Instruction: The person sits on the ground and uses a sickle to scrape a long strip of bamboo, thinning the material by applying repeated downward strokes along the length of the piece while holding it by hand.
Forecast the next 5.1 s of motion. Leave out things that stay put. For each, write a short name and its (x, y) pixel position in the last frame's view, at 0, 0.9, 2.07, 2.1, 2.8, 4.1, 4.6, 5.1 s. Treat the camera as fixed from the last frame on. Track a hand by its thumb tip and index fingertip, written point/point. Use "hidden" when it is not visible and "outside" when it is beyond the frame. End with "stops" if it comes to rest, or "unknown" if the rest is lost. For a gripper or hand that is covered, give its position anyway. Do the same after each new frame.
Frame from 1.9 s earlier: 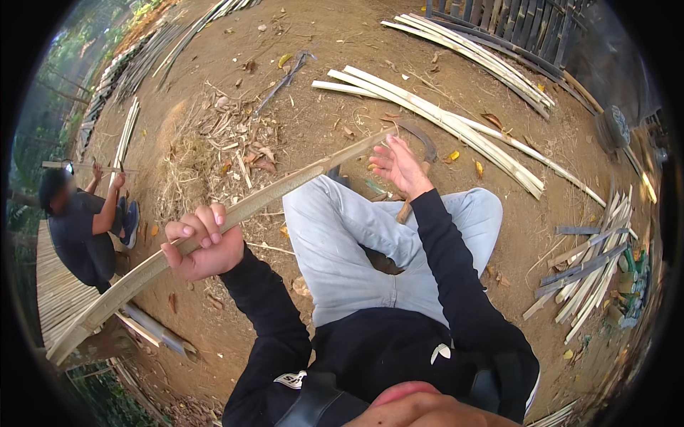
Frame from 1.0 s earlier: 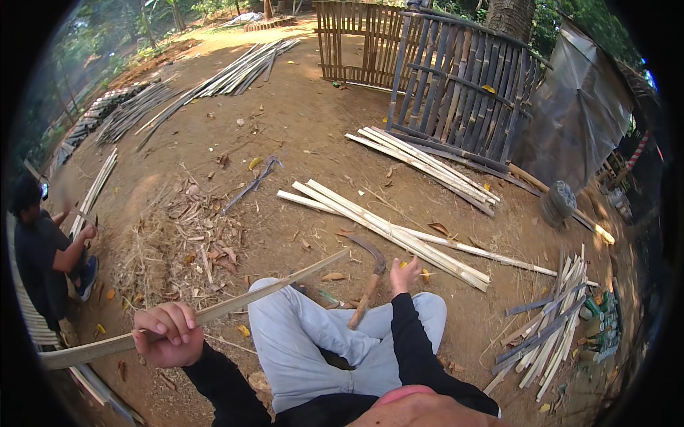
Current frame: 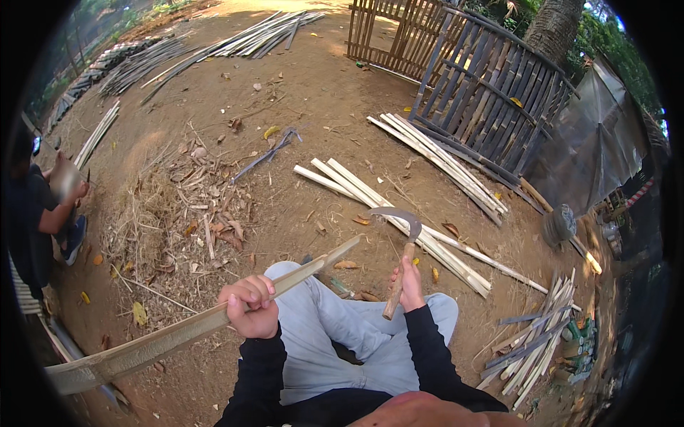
long bamboo strip: (214, 318) (252, 313) (328, 346) (328, 347) (332, 337) (331, 291) (317, 302) (315, 305)
sickle with wooden handle: (413, 237) (448, 263) (353, 319) (353, 330) (359, 317) (350, 313) (336, 317) (346, 291)
left hand: (230, 295)/(250, 302) (193, 363)/(195, 307) outside/(301, 406) outside/(301, 406) outside/(310, 397) (255, 399)/(288, 313) (254, 409)/(274, 330) (256, 416)/(269, 340)
right hand: (405, 256)/(403, 264) (424, 278)/(419, 274) (356, 331)/(366, 325) (357, 332)/(368, 326) (364, 320)/(371, 312) (346, 326)/(359, 321) (335, 333)/(346, 327) (339, 312)/(351, 308)

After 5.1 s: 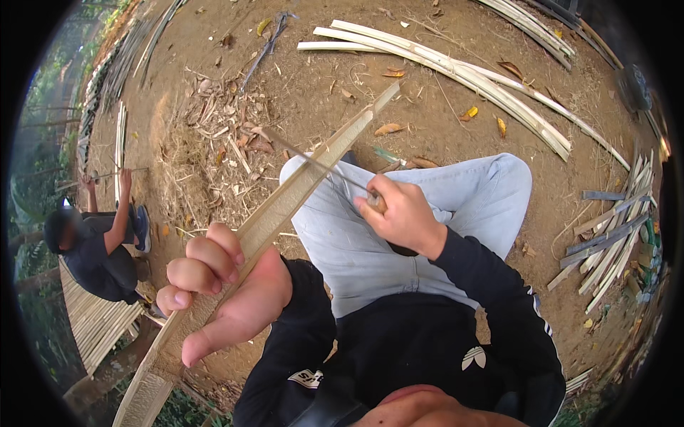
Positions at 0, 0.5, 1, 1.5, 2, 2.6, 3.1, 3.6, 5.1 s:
long bamboo strip: (262, 226) (261, 216) (261, 215) (262, 217) (260, 215) (285, 218) (290, 215) (300, 194) (272, 184)
sickle with wooden handle: (344, 178) (357, 162) (355, 157) (357, 154) (357, 158) (359, 148) (352, 173) (378, 121) (380, 123)
left hand: (192, 375)/(185, 299) (187, 371)/(174, 297) (184, 373)/(168, 295) (184, 368)/(170, 293) (179, 362)/(170, 290) (204, 379)/(194, 308) (207, 386)/(196, 321) (204, 393)/(191, 320) (155, 347)/(161, 284)
right hand: (360, 201)/(374, 194) (376, 185)/(390, 179) (365, 187)/(379, 180) (370, 183)/(384, 176) (377, 172)/(389, 163) (389, 151)/(395, 144) (388, 158)/(392, 151) (403, 130)/(406, 124) (401, 135)/(406, 127)

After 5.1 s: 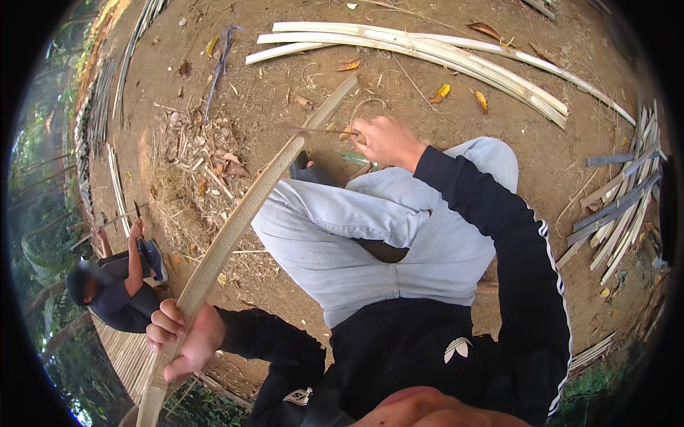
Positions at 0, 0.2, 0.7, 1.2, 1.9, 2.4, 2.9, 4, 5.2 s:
long bamboo strip: (230, 235) (232, 227) (234, 217) (232, 224) (233, 227) (232, 222) (233, 217) (266, 206) (260, 209)
sickle with wooden handle: (337, 132) (340, 126) (348, 116) (332, 128) (329, 139) (332, 131) (341, 115) (343, 144) (344, 149)
left hand: (170, 387)/(161, 345) (162, 376)/(155, 337) (156, 361)/(155, 326) (162, 371)/(155, 332) (164, 373)/(161, 335) (162, 364)/(161, 330) (157, 357)/(157, 319) (197, 300)/(241, 257) (185, 302)/(224, 266)
right hand: (362, 141)/(366, 129) (362, 137)/(368, 129) (367, 127)/(371, 120) (352, 140)/(358, 133) (357, 144)/(362, 134) (358, 139)/(361, 129) (368, 126)/(370, 116) (368, 150)/(370, 144) (376, 152)/(374, 144)

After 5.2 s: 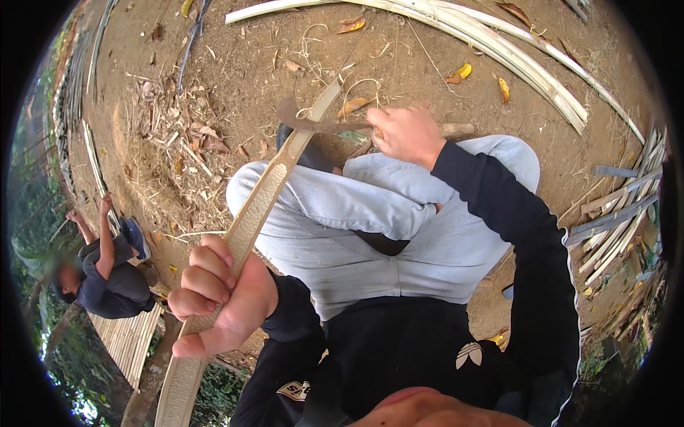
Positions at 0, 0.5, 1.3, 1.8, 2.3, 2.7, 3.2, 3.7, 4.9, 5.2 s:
long bamboo strip: (244, 230) (241, 228) (220, 380) (208, 402) (210, 392) (211, 378) (178, 349) (160, 300) (175, 213) (197, 225)
sickle with wooden handle: (342, 127) (348, 105) (306, 191) (314, 131) (326, 111) (364, 77) (345, 161) (551, 90) (557, 59) (545, 56)
left hand: (179, 360)/(210, 309) (162, 357)/(201, 301) outside outside outside outside outside (141, 318)/(160, 295) (134, 312)/(108, 288) (133, 310)/(111, 313)
right hand: (380, 133)/(379, 123) (381, 114)/(382, 106) (364, 165)/(374, 162) (366, 144)/(372, 141) (372, 134)/(389, 132) (414, 101)/(427, 96) (386, 168)/(398, 163) (531, 133)/(546, 127) (521, 130)/(534, 119) (521, 120)/(530, 106)

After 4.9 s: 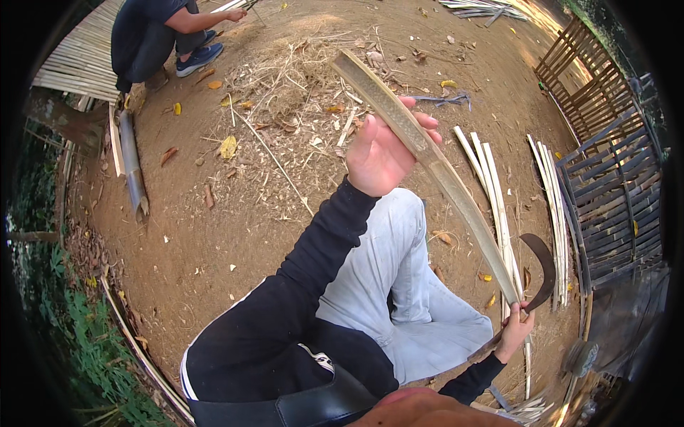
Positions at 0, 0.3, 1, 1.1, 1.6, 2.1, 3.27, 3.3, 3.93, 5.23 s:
long bamboo strip: (436, 169) (440, 191) (388, 185) (402, 182) (466, 253) (442, 301) (395, 296) (393, 299) (334, 306) hidden
sickle with wooden handle: (546, 288) (540, 288) (539, 258) (544, 268) (496, 254) (435, 270) (413, 298) (415, 294) (425, 275) (410, 302)
left hand: (363, 115)/(411, 97) (318, 95)/(374, 81) (111, 179)/(180, 110) (120, 237)/(181, 147) outside outside outside outside (128, 422)/(145, 415) unknown
right hand: (516, 303)/(521, 304) (514, 303)/(519, 302) (519, 263)/(516, 265) (525, 269)/(520, 272) (491, 278)/(496, 278) (447, 281)/(454, 285) (441, 296)/(446, 289) (440, 298)/(445, 290) (437, 287)/(443, 284) (436, 303)/(438, 296)

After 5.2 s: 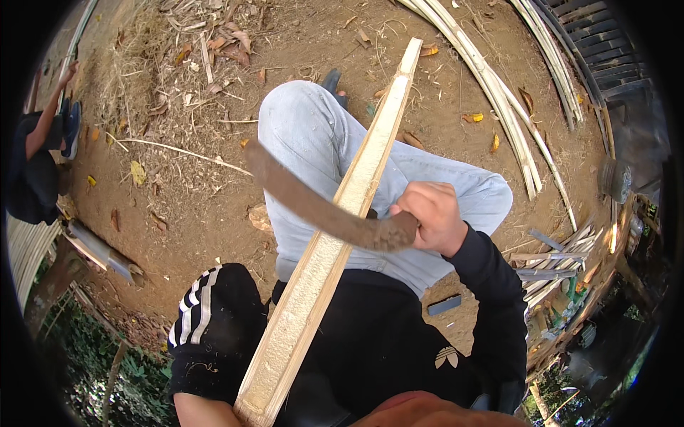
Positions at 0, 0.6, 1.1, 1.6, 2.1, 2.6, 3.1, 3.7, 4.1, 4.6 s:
sickle with wooden handle: (366, 234) (383, 166) (374, 190) (386, 235) (401, 231) (393, 208) (397, 143) (391, 144) (385, 179) (399, 120)
right hand: (404, 215)/(401, 209) (407, 193)/(405, 187) (401, 199)/(406, 192) (425, 199)/(428, 195) (433, 195)/(437, 191) (429, 188)/(432, 183) (424, 162)/(430, 160) (422, 151)/(424, 148) (419, 152)/(423, 153) (418, 136)/(423, 133)

